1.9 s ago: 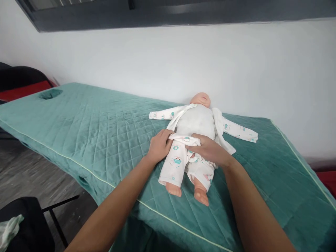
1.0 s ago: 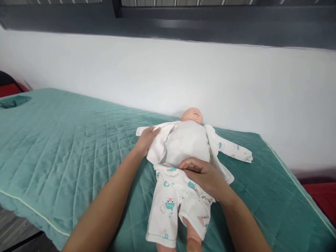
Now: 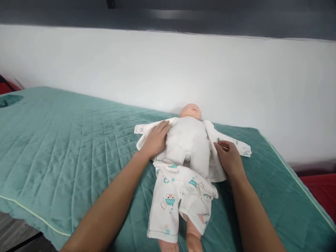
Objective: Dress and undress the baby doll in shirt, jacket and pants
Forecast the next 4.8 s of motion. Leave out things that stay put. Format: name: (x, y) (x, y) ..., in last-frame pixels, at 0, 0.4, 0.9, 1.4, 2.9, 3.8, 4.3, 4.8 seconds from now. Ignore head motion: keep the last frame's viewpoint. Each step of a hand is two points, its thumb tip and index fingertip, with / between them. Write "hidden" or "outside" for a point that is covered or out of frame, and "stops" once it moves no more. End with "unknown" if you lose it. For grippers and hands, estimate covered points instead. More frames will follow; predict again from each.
white printed baby pants: (181, 191) (181, 191) (181, 191) (180, 191) (185, 180) (183, 180) (183, 179) (184, 181)
left hand: (165, 135)/(172, 126) (164, 131)/(161, 120) (168, 132)/(171, 130) (182, 165)/(179, 165) (169, 148)/(166, 147) (164, 157)/(164, 155) (165, 148)/(165, 146) (168, 151)/(172, 148)
right hand: (214, 141)/(219, 141) (222, 143)/(224, 144) (220, 142)/(219, 142) (176, 179)/(185, 183) (214, 146)/(218, 143) (206, 156)/(205, 150) (206, 155)/(204, 154) (202, 157)/(199, 149)

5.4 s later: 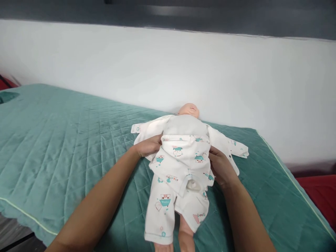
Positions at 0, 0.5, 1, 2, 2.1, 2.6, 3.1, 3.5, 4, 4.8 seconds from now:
left hand: (167, 154)/(174, 146) (166, 151)/(170, 145) (168, 156)/(173, 146) (169, 155)/(174, 143) (170, 152)/(172, 144) (163, 159)/(171, 148) (162, 147)/(163, 146) (163, 139)/(163, 135) (163, 139)/(164, 134) (170, 141)/(165, 142)
right hand: (200, 152)/(198, 145) (197, 158)/(195, 146) (191, 154)/(191, 139) (188, 160)/(187, 145) (188, 160)/(187, 145) (196, 158)/(190, 153) (199, 157)/(196, 154) (202, 154)/(200, 151) (206, 149)/(207, 146) (192, 147)/(199, 147)

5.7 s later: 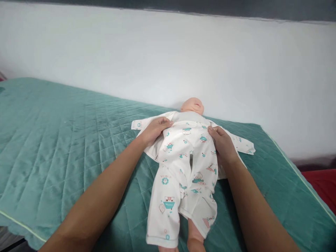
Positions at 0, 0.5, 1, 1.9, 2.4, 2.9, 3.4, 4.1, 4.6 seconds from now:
left hand: (174, 122)/(169, 125) (169, 135)/(168, 132) (167, 129)/(169, 130) (173, 135)/(175, 132) (174, 129)/(176, 128) (176, 135)/(180, 132) (176, 141)/(181, 138) (179, 138)/(180, 137) (181, 132)/(175, 135)
right hand: (208, 126)/(213, 136) (208, 134)/(210, 140) (210, 142)/(210, 141) (206, 140)/(204, 137) (206, 134)/(202, 135) (203, 144)/(200, 136) (202, 143)/(199, 137) (202, 143)/(199, 135) (200, 139)/(199, 134)

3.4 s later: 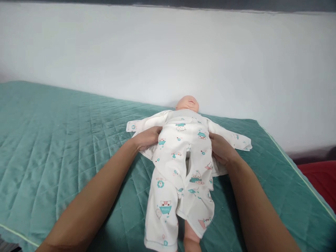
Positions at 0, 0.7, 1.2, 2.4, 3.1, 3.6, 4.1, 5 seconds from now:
white printed baby pants: (183, 172) (182, 173) (184, 176) (183, 175) (187, 172) (184, 171) (183, 173) (184, 164)
left hand: (172, 140)/(177, 137) (174, 137)/(175, 137) (176, 131)/(171, 134) (176, 129)/(165, 133) (173, 131)/(174, 126) (163, 122)/(166, 121) (177, 125)/(172, 125) (175, 112)/(171, 115)

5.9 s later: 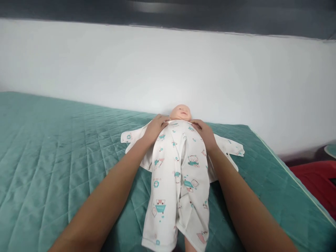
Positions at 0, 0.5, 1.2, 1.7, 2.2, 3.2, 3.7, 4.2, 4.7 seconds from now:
white printed baby pants: (180, 173) (178, 170) (178, 179) (180, 187) (180, 187) (185, 201) (181, 200) (180, 201) (177, 186)
left hand: (167, 123)/(170, 122) (155, 142)/(159, 135) (152, 168)/(148, 178) (148, 169)/(144, 179) outside outside outside outside (143, 196)/(153, 183)
right hand: (192, 124)/(189, 124) (208, 146)/(202, 137) (172, 237)/(169, 234) outside outside/(195, 245) outside outside outside (211, 201)/(199, 188)

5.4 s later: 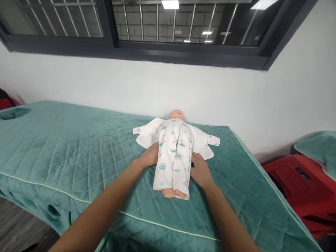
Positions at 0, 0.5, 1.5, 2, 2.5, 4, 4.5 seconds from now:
left hand: (169, 153)/(170, 145) (161, 154)/(165, 150) (143, 144)/(138, 140) (141, 135)/(140, 139) (173, 137)/(172, 141) (176, 118)/(177, 119) (178, 118)/(179, 120)
right hand: (187, 161)/(184, 163) (188, 162)/(185, 163) (207, 148)/(209, 153) (179, 145)/(182, 150) (186, 134)/(186, 141) (178, 119)/(178, 119) (175, 123)/(176, 122)

